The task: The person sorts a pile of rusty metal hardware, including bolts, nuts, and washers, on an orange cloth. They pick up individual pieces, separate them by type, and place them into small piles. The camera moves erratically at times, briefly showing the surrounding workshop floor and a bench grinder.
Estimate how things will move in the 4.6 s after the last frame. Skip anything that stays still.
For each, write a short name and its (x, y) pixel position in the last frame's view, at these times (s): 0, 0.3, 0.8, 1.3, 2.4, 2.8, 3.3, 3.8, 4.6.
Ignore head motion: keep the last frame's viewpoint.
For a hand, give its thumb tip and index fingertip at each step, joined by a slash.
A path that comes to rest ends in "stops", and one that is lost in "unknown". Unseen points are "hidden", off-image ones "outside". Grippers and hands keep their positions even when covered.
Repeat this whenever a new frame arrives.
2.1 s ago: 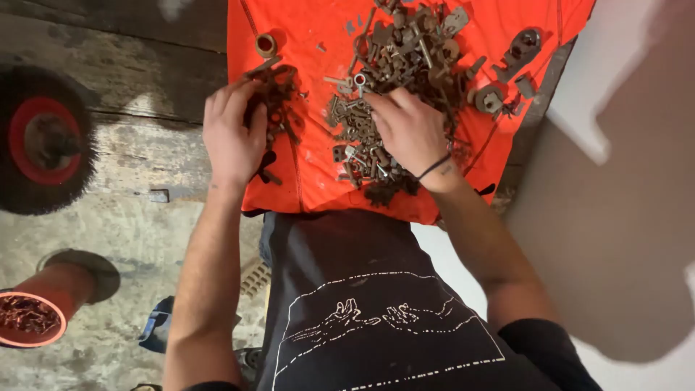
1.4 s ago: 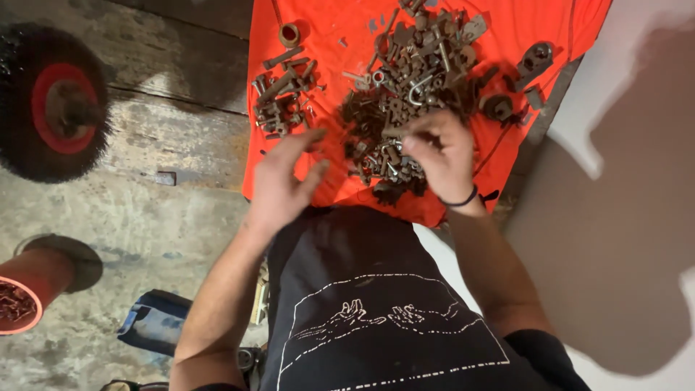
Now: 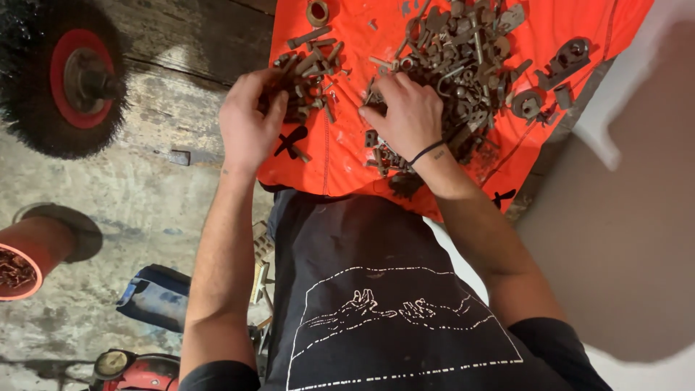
pale metal pin: (380, 62) (381, 63) (384, 64) (386, 66) (381, 168) (349, 200) (220, 297) (173, 316) (6, 171)
left hand: (282, 94)/(275, 73) (281, 94)/(274, 74) (281, 92)/(278, 81) (283, 92)/(281, 84) (373, 182)/(377, 168) (345, 213)/(336, 211) (219, 313)/(215, 309) (162, 320)/(166, 308) (16, 172)/(18, 181)
right hand: (364, 111)/(377, 91) (351, 99)/(359, 76) (377, 71)/(375, 52) (398, 81)/(401, 68) (392, 168)/(395, 162) (353, 202)/(348, 194) (226, 298)/(220, 287) (156, 260)/(154, 252) (220, 168)/(230, 161)

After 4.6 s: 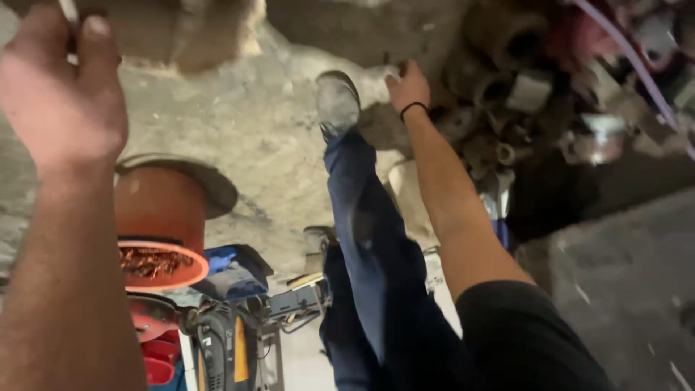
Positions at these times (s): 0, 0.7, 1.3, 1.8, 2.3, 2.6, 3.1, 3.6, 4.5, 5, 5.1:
left hand: (101, 25)/(102, 49) (325, 208)/(321, 182) (233, 235)/(226, 220) (123, 26)/outside (661, 120)/(642, 85) outside outside outside outside outside outside
right hand: (388, 76)/(404, 66) (455, 33)/(480, 18) (447, 229)/(444, 218) (408, 323)/(403, 309) (539, 267)/(526, 246) (667, 262)/(645, 233) outside outside outside outside outside

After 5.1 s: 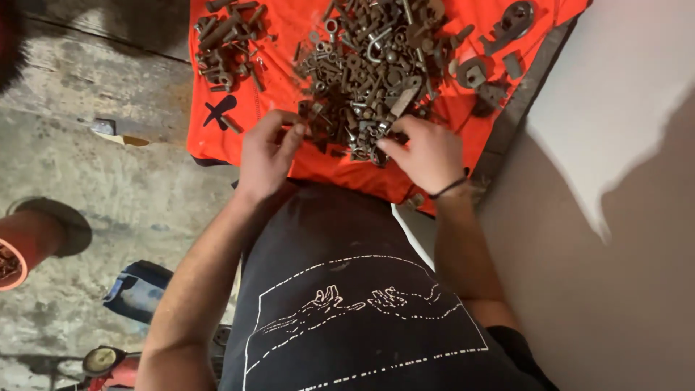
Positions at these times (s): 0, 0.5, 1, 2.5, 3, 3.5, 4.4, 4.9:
long flat metal bar: (405, 99) (392, 94) (403, 114) (490, 88) stops
silver-tipped bolt: hidden hidden hidden (422, 130) (358, 175) (319, 180) (327, 186) (230, 113)
left hand: (300, 127)/(298, 127) (326, 151)/(329, 141) (316, 161)/(320, 148) (309, 169)/(314, 156) (337, 183)/(337, 161) (309, 191)/(304, 172) (311, 198)/(304, 182) (241, 129)/(221, 120)
right hand: (383, 141)/(396, 132) (398, 105)/(411, 95) (411, 110)/(410, 107) (418, 128)/(445, 108) (381, 172)/(378, 158) (336, 188)/(338, 174) (332, 195)/(343, 176) (336, 159)/(342, 152)

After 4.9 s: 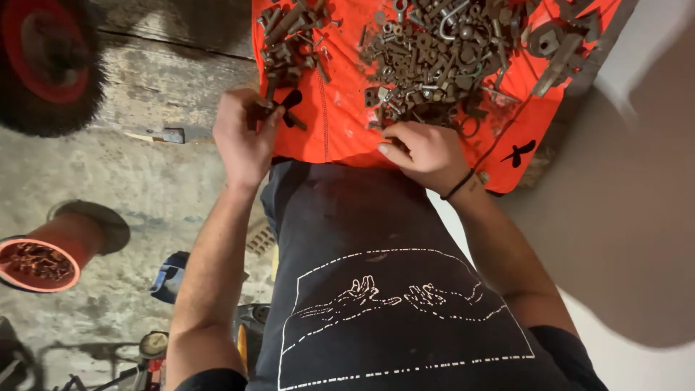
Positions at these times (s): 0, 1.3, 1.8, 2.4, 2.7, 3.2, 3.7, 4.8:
short rusty stud: hidden hidden hidden (386, 117) (386, 117) (384, 120) (302, 116) (304, 110)
left hand: (283, 113)/(264, 104) (346, 156)/(344, 137) (375, 139)/(382, 123) (346, 131)/(351, 117) (290, 96)/(293, 85) (353, 137)/(360, 120) (288, 104)/(288, 81) (374, 182)/(363, 168)
right hand: (383, 145)/(389, 137) (518, 102)/(534, 80) (463, 126)/(466, 113) (412, 138)/(414, 131) (411, 134)/(414, 123) (396, 134)/(402, 122) (390, 145)/(392, 126) (402, 173)/(405, 161)

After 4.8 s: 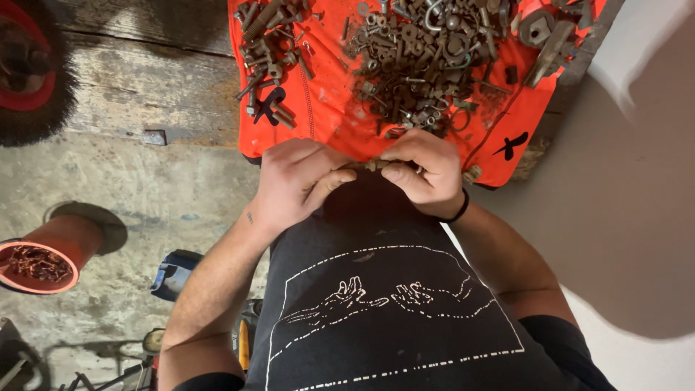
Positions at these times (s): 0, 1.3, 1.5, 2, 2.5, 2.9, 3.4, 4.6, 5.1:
slim rusty bolt with nut: (371, 165) (239, 85) stops
thick rusty hex bolt: hidden hidden hidden (393, 112) (360, 158) (360, 185) (365, 198) (339, 135) (250, 70)
left hand: (353, 179)/(342, 166) (400, 123)/(414, 94) (397, 115)/(403, 93) (382, 117)/(383, 106) (346, 157)/(334, 142) (342, 195)/(327, 192) (349, 207)/(339, 193) (324, 146)/(324, 133) (249, 83)/(243, 57)
right hand: (383, 169)/(386, 157) (467, 97)/(473, 89) (448, 109)/(453, 101) (402, 126)/(409, 104) (365, 167)/(374, 141) (375, 197)/(379, 164) (373, 193)/(385, 175) (365, 153)/(373, 125) (407, 94)/(414, 74)

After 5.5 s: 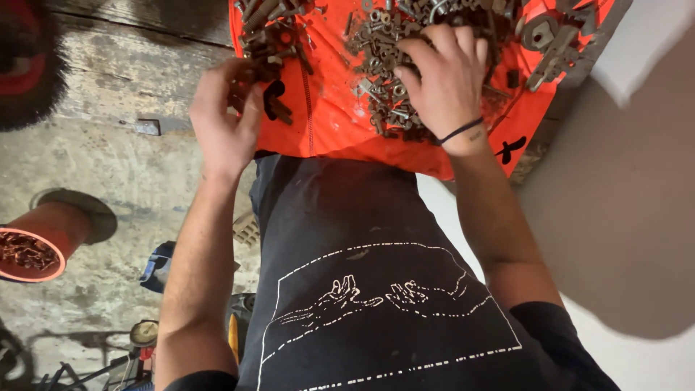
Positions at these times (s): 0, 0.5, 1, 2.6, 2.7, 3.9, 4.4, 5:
small rusty fastener: hidden (341, 152) (243, 56) hidden hidden hidden hidden hidden
rusty metal bracket: hidden hidden hidden hidden hidden outside (543, 77) (544, 73)
left hand: (254, 88)/(246, 60) (338, 144)/(345, 122) (261, 81)/(253, 60) (276, 23)/(269, 11) unknown
right hand: (400, 71)/(406, 48) (353, 148)/(353, 138) (396, 50)/(381, 30) (374, 105)/(372, 88) (368, 107)/(368, 89) outside (523, 81)/(553, 62) (530, 90)/(547, 71)

